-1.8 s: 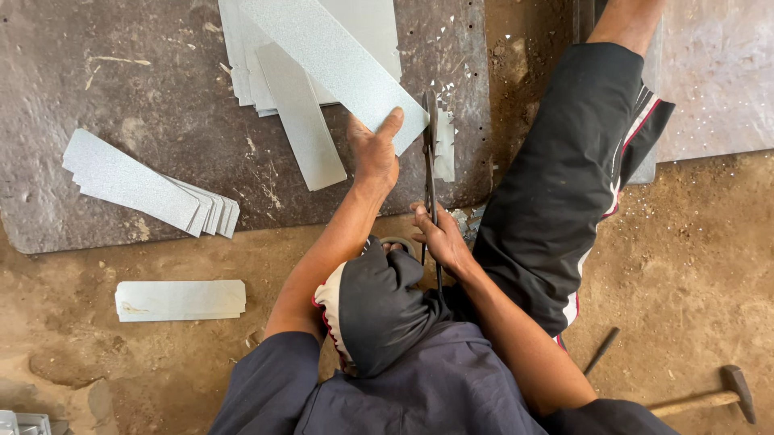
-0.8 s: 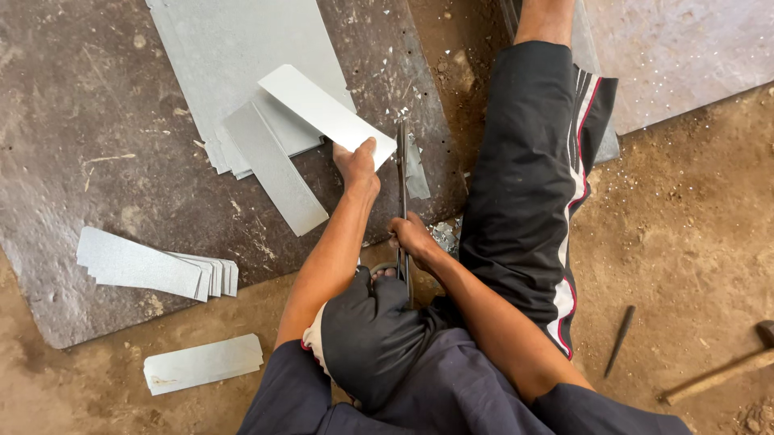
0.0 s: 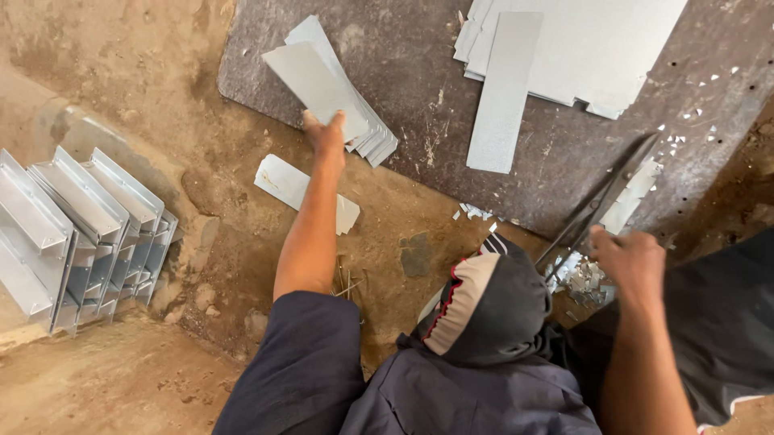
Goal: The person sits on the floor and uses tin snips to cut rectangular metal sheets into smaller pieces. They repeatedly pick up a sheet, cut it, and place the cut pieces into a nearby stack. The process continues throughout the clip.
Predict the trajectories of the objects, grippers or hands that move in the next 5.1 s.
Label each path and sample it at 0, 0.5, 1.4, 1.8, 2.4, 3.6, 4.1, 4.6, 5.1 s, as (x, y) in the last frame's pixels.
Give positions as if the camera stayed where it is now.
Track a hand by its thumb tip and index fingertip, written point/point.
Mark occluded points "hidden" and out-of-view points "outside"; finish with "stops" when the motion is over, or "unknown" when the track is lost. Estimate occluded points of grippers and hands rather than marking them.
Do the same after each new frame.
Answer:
galvanized metal strip: (317, 92) (314, 69) (323, 83) stops
galvanized metal strip: (504, 92) (504, 92) (506, 85) (502, 98) (528, 158) (491, 106) (511, 128) (519, 135) (500, 112)
left hand: (346, 102)/(324, 92) (331, 87)/(314, 85) (509, 127)/(473, 88) (511, 123)/(502, 107) (527, 188)/(526, 176) (509, 196)/(505, 187) (521, 192)/(521, 174) (533, 196)/(532, 172) (528, 169)/(521, 148)
right hand: (596, 229)/(604, 247) (646, 262)/(639, 271) (531, 229)/(529, 232) (548, 225)/(543, 227) (541, 209)/(537, 189) (528, 200)/(533, 205) (538, 223)/(549, 203) (554, 232)/(566, 211) (563, 225)/(594, 211)

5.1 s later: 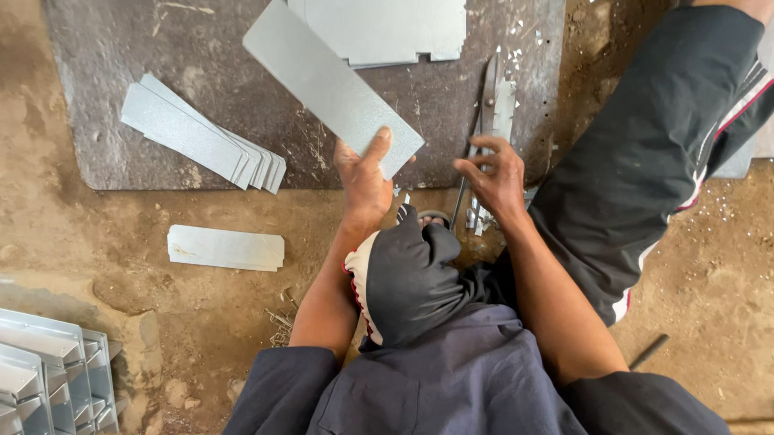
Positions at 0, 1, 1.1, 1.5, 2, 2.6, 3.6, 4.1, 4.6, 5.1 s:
galvanized metal strip: (335, 88) (356, 51) (365, 40) (372, 37) (388, 33) (365, 65) (380, 152) (362, 145) (362, 148) (361, 151)
long tin snips: (484, 127) (483, 150) (474, 156) (471, 153) (473, 157) (470, 143) (478, 122) stops
left hand: (386, 130)/(375, 113) (416, 93)/(396, 74) (426, 84)/(405, 65) (437, 86)/(414, 68) (445, 84)/(425, 66) (416, 112)/(399, 90) (368, 179)/(377, 150) (365, 172)/(372, 143) (368, 175)/(372, 143) (398, 159)/(398, 134)
right hand: (451, 165)/(471, 141) (470, 187)/(464, 185) (465, 202)/(458, 198) (457, 198)/(453, 188) (458, 193)/(464, 216) (454, 161)/(472, 165) (433, 142)/(439, 147) (425, 144)/(426, 115) stops

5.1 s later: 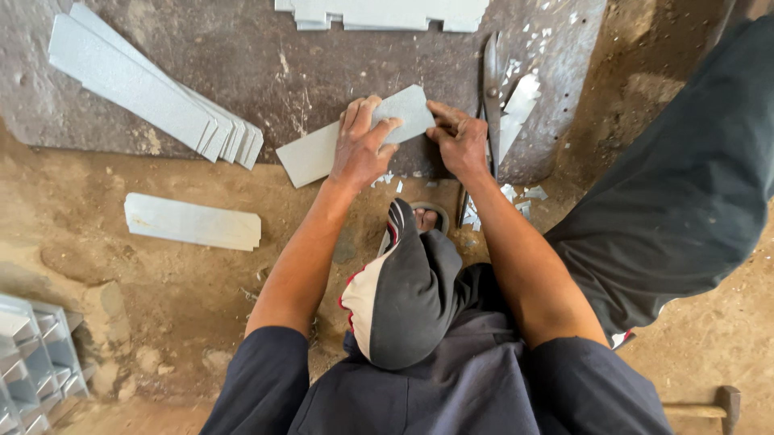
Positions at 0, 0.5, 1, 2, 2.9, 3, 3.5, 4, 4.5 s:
galvanized metal strip: (353, 135) (358, 144) (355, 147) (423, 130) (369, 64) (338, 33) (383, 97) (339, 86) (316, 87)
long tin snips: (491, 115) (491, 115) (491, 115) (491, 115) (491, 115) (491, 115) (491, 115) (490, 130) (475, 130)
left hand: (394, 148)/(397, 120) (408, 146)/(410, 113) (372, 166)/(367, 131) (392, 140)/(392, 126) (397, 135)/(384, 117) (387, 147)/(380, 123) (421, 163)/(410, 128) (405, 155)/(384, 124) (335, 123)/(344, 123)
right hand: (430, 131)/(430, 101) (428, 133)/(429, 101) (419, 130)/(422, 108) (411, 128)/(409, 123) (418, 140)/(412, 131) (423, 158)/(415, 151) (459, 190)/(463, 161) (471, 177)/(503, 157) (467, 165)/(482, 163)

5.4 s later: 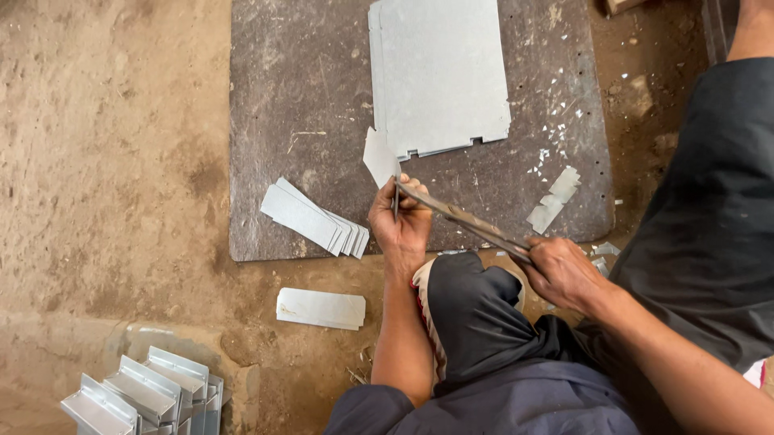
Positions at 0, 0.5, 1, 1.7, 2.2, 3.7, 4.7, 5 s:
galvanized metal strip: (383, 163) (376, 163) (377, 146) (434, 110) (464, 113) (493, 129) (422, 186) (403, 188)
long tin snips: (474, 224) (506, 206) (517, 208) (580, 190) (557, 207) (548, 229) (599, 117) (599, 117)
left hand: (390, 180)/(399, 181) (397, 182)/(394, 176) (414, 180)/(393, 159) (485, 136)/(465, 123) (510, 136)/(487, 123) (529, 152)/(512, 136) (444, 187)/(430, 179) (430, 186)/(421, 181)
right hand: (517, 259)/(534, 266) (531, 246)/(548, 261) (547, 245)/(578, 261) (561, 235)/(564, 267) (543, 240)/(534, 243) (531, 251)/(529, 255) (508, 184)/(506, 195) (543, 191)/(551, 182)

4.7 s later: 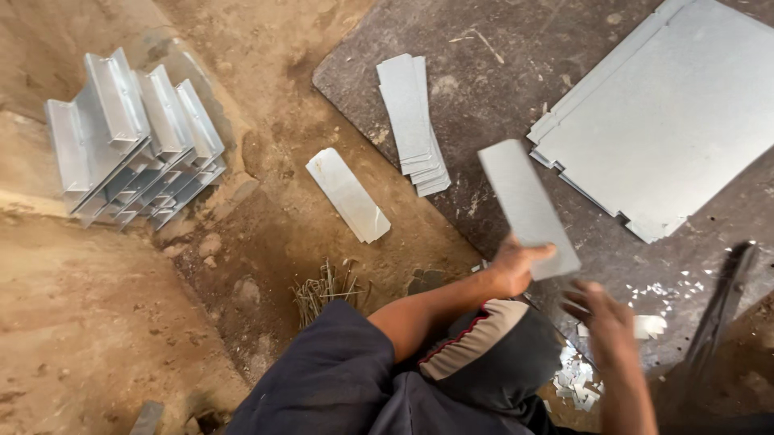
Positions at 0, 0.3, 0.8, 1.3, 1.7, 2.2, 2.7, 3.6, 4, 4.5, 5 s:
galvanized metal strip: (528, 209) (512, 192) (516, 202) (519, 197) (519, 197) (519, 197) (519, 197) (519, 197) (511, 197) (533, 211) (537, 225)
small notched metal template: (641, 326) (617, 328) (629, 335) hidden hidden hidden (522, 243) (520, 203) (513, 191) (513, 251) (498, 245)
left hand: (558, 242)/(551, 219) (547, 227)/(541, 212) (547, 238)/(544, 244) (478, 276)/(492, 286) (476, 288)/(491, 285) (535, 303)/(542, 300) (520, 259)/(525, 236) (517, 210)/(513, 214) (513, 189)/(504, 194) (511, 245)/(526, 235) (492, 190)/(495, 185)
right hand: (601, 290)/(583, 290) (611, 317)/(622, 314) (632, 346)/(639, 345) unknown

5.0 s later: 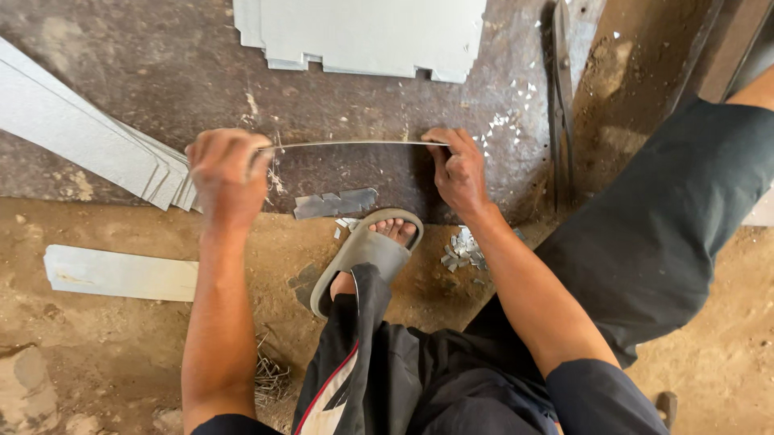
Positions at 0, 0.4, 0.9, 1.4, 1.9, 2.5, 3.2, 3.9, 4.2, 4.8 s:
galvanized metal strip: (353, 143) (346, 146) (340, 136) (339, 138) (339, 136) (347, 132) (343, 133) (337, 144) stops
small notched metal template: (335, 203) (335, 203) (335, 203) (335, 203) (335, 203) (356, 170) (381, 131) (411, 137) stops
left hand: (269, 149)/(264, 144) (278, 153)/(255, 153) (269, 161)/(244, 143) (269, 166)/(247, 144) (285, 173)/(245, 140) (340, 208)/(336, 184) (369, 141)/(352, 110) (402, 156)/(409, 141) (403, 159)/(410, 143) (405, 158)/(413, 147)
right hand: (432, 143)/(428, 140) (430, 151)/(424, 143) (425, 141)/(431, 138) (419, 148)/(433, 115) (425, 152)/(436, 120) (421, 143)/(430, 112) (420, 140)/(429, 111) (423, 149)/(432, 111) (424, 148)/(439, 119) (424, 148)/(439, 124)

